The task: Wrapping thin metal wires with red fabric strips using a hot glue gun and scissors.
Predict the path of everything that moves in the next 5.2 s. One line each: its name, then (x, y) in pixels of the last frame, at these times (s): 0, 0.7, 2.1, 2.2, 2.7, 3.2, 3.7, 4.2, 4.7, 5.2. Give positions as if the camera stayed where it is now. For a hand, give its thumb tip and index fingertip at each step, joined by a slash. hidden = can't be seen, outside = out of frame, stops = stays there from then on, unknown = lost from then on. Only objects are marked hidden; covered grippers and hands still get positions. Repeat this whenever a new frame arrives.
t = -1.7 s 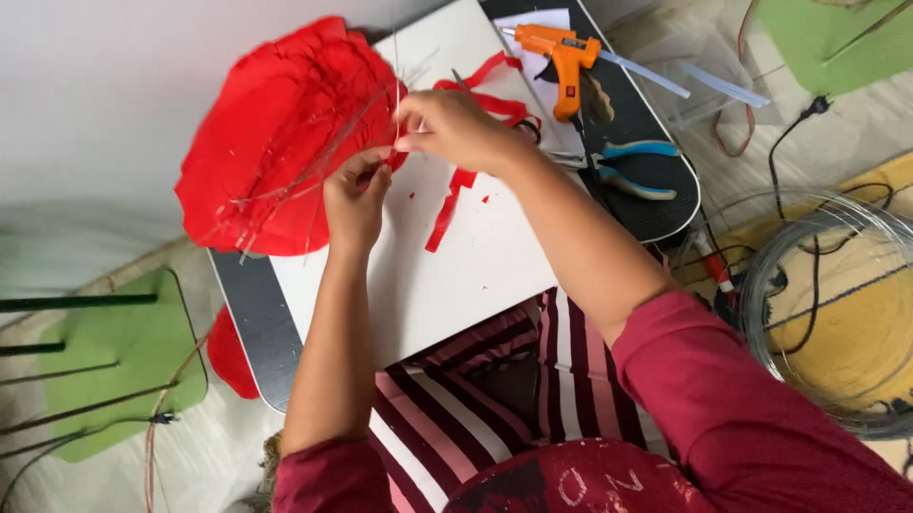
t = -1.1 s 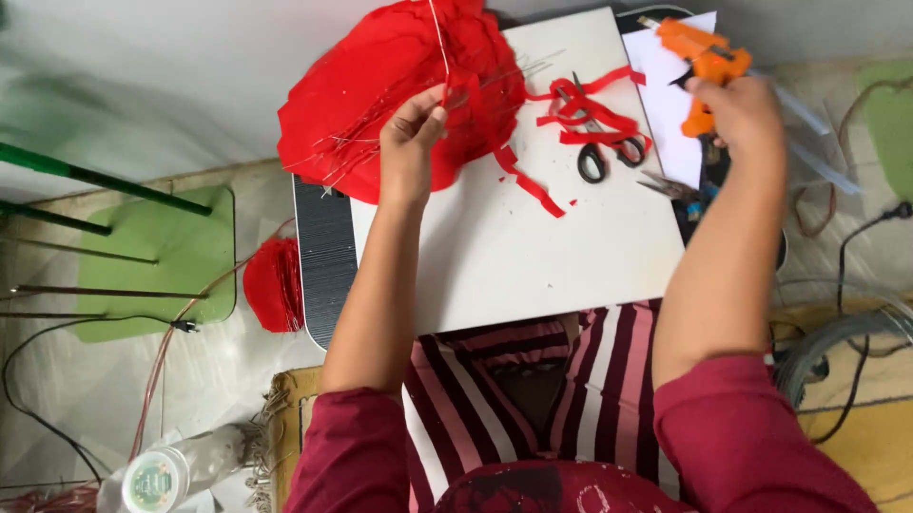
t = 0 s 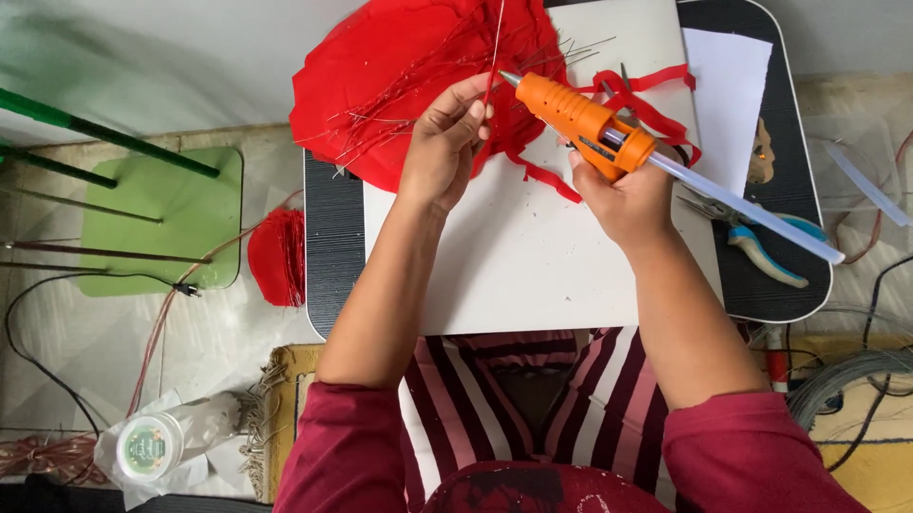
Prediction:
orange hot glue gun: (588, 125) (591, 131) (594, 128) (596, 127) (602, 124) (598, 128) (597, 129) (595, 125) (609, 121) (617, 120)
thin metal wire: (495, 57) (511, 61) (517, 59) (517, 59) (520, 57) (517, 58) (517, 57) (516, 59) (521, 62) (525, 56)
left hand: (483, 110)/(489, 80) (487, 108)/(498, 85) (489, 111)/(501, 85) (489, 109)/(501, 86) (490, 110)/(502, 86) (489, 110)/(501, 85) (489, 107)/(499, 81) (487, 107)/(494, 93) stops
right hand: (574, 156)/(585, 151) (569, 147)/(586, 146) (575, 147)/(592, 150) (577, 150)/(592, 150) (581, 151)/(594, 149) (580, 150)/(593, 153) (578, 151)/(593, 152) (580, 149)/(593, 154) (589, 141)/(606, 150) (593, 138)/(607, 148)

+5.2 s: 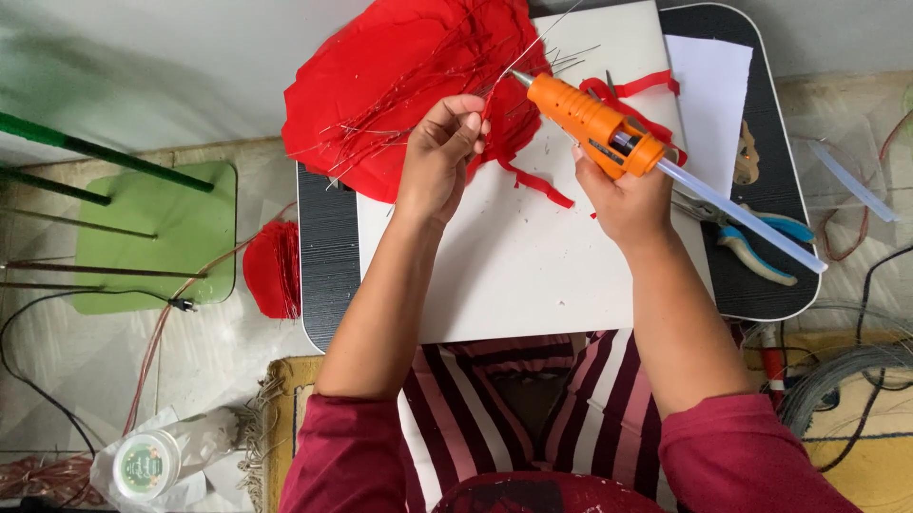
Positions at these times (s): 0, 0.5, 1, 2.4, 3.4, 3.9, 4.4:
orange hot glue gun: (599, 127) (821, 52) (730, 77) (738, 99) stops
thin metal wire: (509, 67) (524, 61) (513, 66) (523, 83) (528, 79) (548, 70) (532, 75)
long red fabric strip: (596, 90) (624, 103) (612, 98) (547, 93) (546, 119) (555, 115) (605, 168)
left hand: (478, 119)/(482, 107) (486, 126)/(497, 108) (482, 122)/(492, 101) (487, 123)/(509, 111) (517, 155)/(519, 148) (518, 155)/(529, 144) (527, 166)/(524, 155)
right hand: (579, 145)/(592, 154) (783, 81)/(777, 80) (726, 87)/(726, 151) (535, 50)/(527, 58) (548, 101)/(561, 119) (529, 87)/(534, 83) (528, 94)/(532, 93)

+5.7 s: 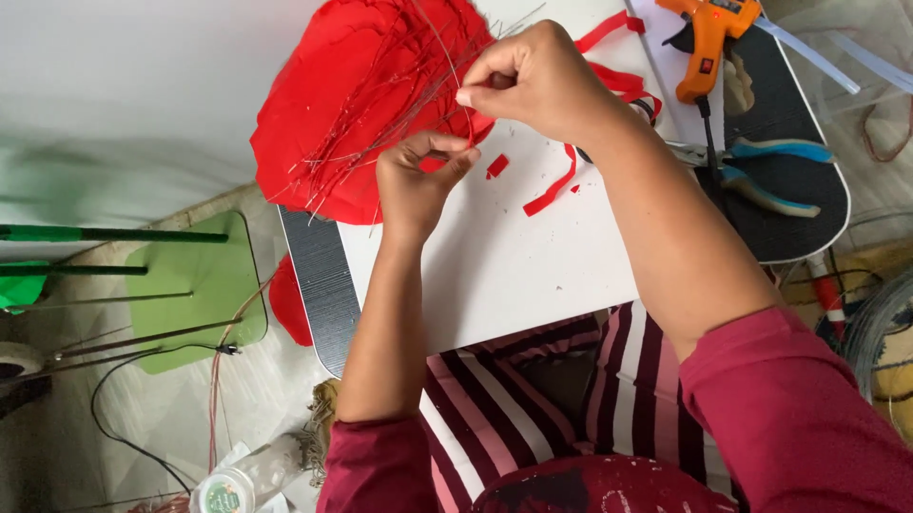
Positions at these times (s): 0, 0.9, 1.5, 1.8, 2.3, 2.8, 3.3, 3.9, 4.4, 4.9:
orange hot glue gun: (713, 26) (713, 26) (713, 26) (713, 26) (713, 26) (713, 26) (713, 26) (713, 26) (711, 18) (703, 2)
thin metal wire: (458, 78) (457, 110) (460, 81) (467, 90) (488, 56) (467, 94) (459, 101) (471, 101) (454, 86) (432, 80)
long red fabric strip: (571, 160) (563, 160) (566, 164) (568, 163) (579, 174) (569, 166) (562, 167) (572, 163) (556, 87) (541, 93)
left hand: (476, 150)/(468, 147) (458, 149)/(459, 135) (457, 141)/(448, 122) (452, 143)/(448, 123) (466, 151)/(456, 122) (460, 143)/(458, 124) (462, 142)/(446, 117) (473, 158)/(466, 127) (458, 147)/(457, 121) (437, 144)/(429, 111)
right hand: (465, 96)/(466, 105) (451, 97)/(465, 112) (455, 93)/(466, 108) (447, 128)/(454, 116) (468, 115)/(479, 118) (470, 117)/(467, 124) (457, 112)/(461, 118) (469, 109)/(477, 114) (688, 39)/(750, 16) (662, 57)/(661, 13)

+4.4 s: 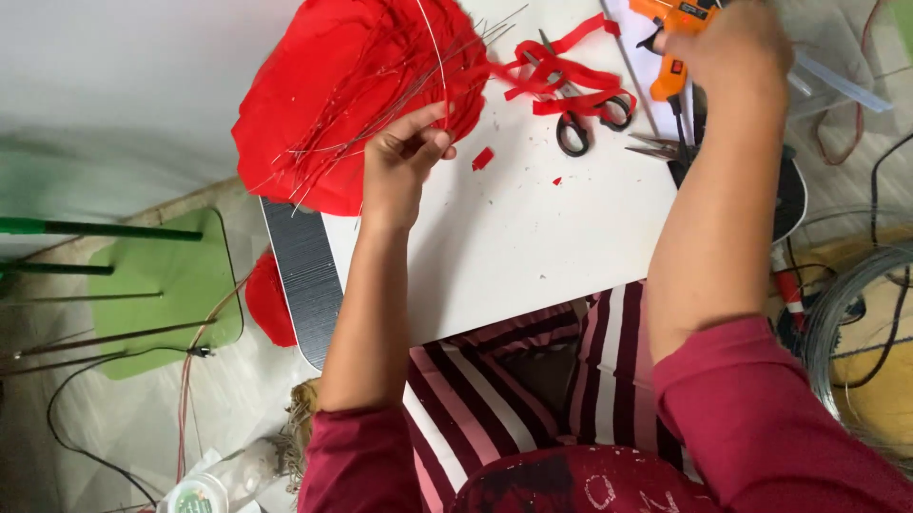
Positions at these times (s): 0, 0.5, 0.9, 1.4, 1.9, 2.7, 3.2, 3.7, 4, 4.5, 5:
orange hot glue gun: (679, 23) outside (532, 59) (518, 82) (521, 84) (527, 79) (529, 76) (532, 71) (540, 63) stops
thin metal wire: (442, 74) (422, 66) (408, 61) (407, 71) (411, 72) (414, 73) (417, 72) (420, 70) stops
long red fabric strip: (539, 78) (526, 82) (498, 90) (512, 48) (510, 49) (511, 47) (513, 45) (499, 98) stops
left hand: (446, 134)/(444, 109) (426, 130)/(418, 96) (412, 122)/(407, 93) (408, 119)/(400, 92) (413, 122)/(407, 98) (414, 124)/(410, 99) (416, 123)/(412, 98) (417, 123)/(415, 102) stops
right hand: (659, 42)/(713, 22) (637, 50)/(636, 9) (527, 101)/(526, 83) (519, 119)/(525, 91) (519, 119)/(525, 91) (522, 115)/(531, 90) (526, 113)/(533, 81) (529, 108)/(538, 82) (534, 104)/(542, 76) stops

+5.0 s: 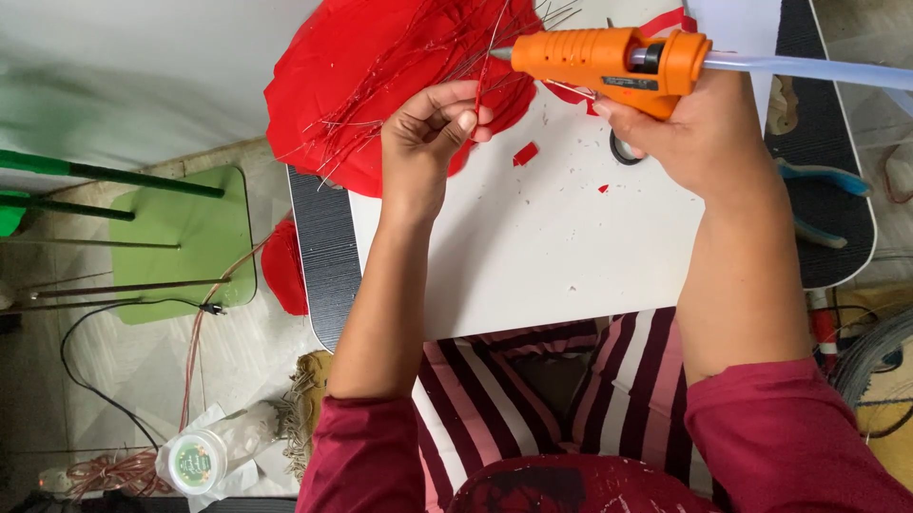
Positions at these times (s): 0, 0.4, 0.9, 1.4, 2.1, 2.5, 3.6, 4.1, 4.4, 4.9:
orange hot glue gun: (618, 63) (631, 50) (628, 52) (622, 62) (612, 77) (624, 67) (643, 49) outside (801, 15) (751, 42)
thin metal wire: (486, 54) (485, 56) (487, 57) (486, 56) (486, 59) (490, 53) (495, 56) (497, 9) (493, 14) (494, 51)
long red fabric strip: (568, 93) (570, 91) (572, 92) (572, 95) (598, 37) (578, 92) (577, 88) (611, 83) (608, 89) (593, 96)
right hand: (606, 104)/(618, 72) (612, 95)/(614, 80) (607, 98)/(615, 79) (600, 108)/(612, 84) (593, 119)/(602, 98) (602, 107)/(604, 93) (619, 94)/(619, 73) outside/(788, 5) outside/(772, 49) outside/(822, 18)

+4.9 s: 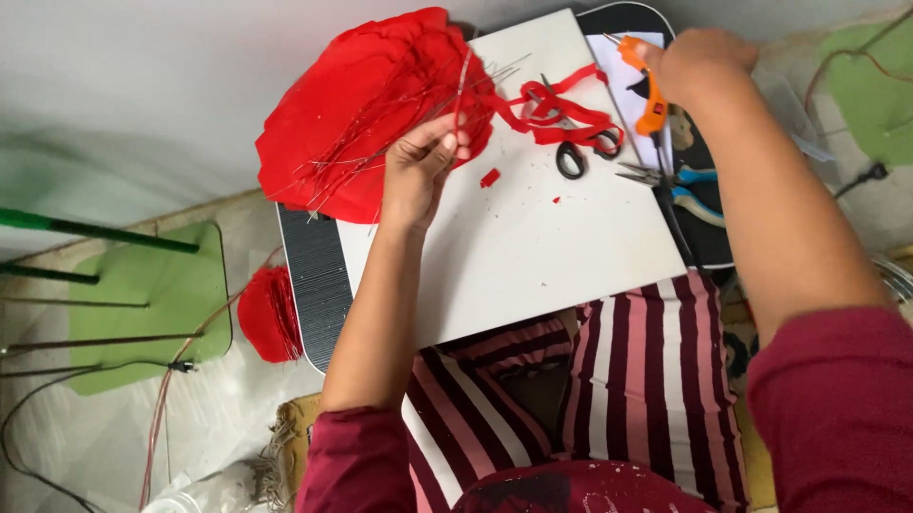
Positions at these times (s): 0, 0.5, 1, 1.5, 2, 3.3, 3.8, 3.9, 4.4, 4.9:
thin metal wire: (462, 83) (456, 81) (457, 93) (468, 98) (481, 90) (488, 107) (487, 102) (489, 100) (490, 105) (479, 109)
long red fabric strip: (539, 111) (475, 103) (473, 109) (476, 111) (485, 106) (547, 151) (548, 153) (549, 151) (549, 152) (599, 105)
left hand: (454, 140)/(459, 117) (452, 141)/(460, 117) (461, 150)/(469, 143) (471, 158)/(471, 148) (477, 157)/(482, 143) (466, 137)/(479, 140) (456, 132)/(462, 126) (461, 131)/(465, 127) (467, 133)/(468, 125) (466, 134)/(476, 138)
right hand: (641, 40)/(691, 62) (479, 118)/(469, 79) (479, 90)/(488, 93) (472, 88)/(491, 95) (484, 79)/(508, 92) (484, 105)/(509, 97) (484, 96)/(509, 89) (487, 91)/(506, 87) (483, 102)/(511, 98) (469, 90)/(501, 99)

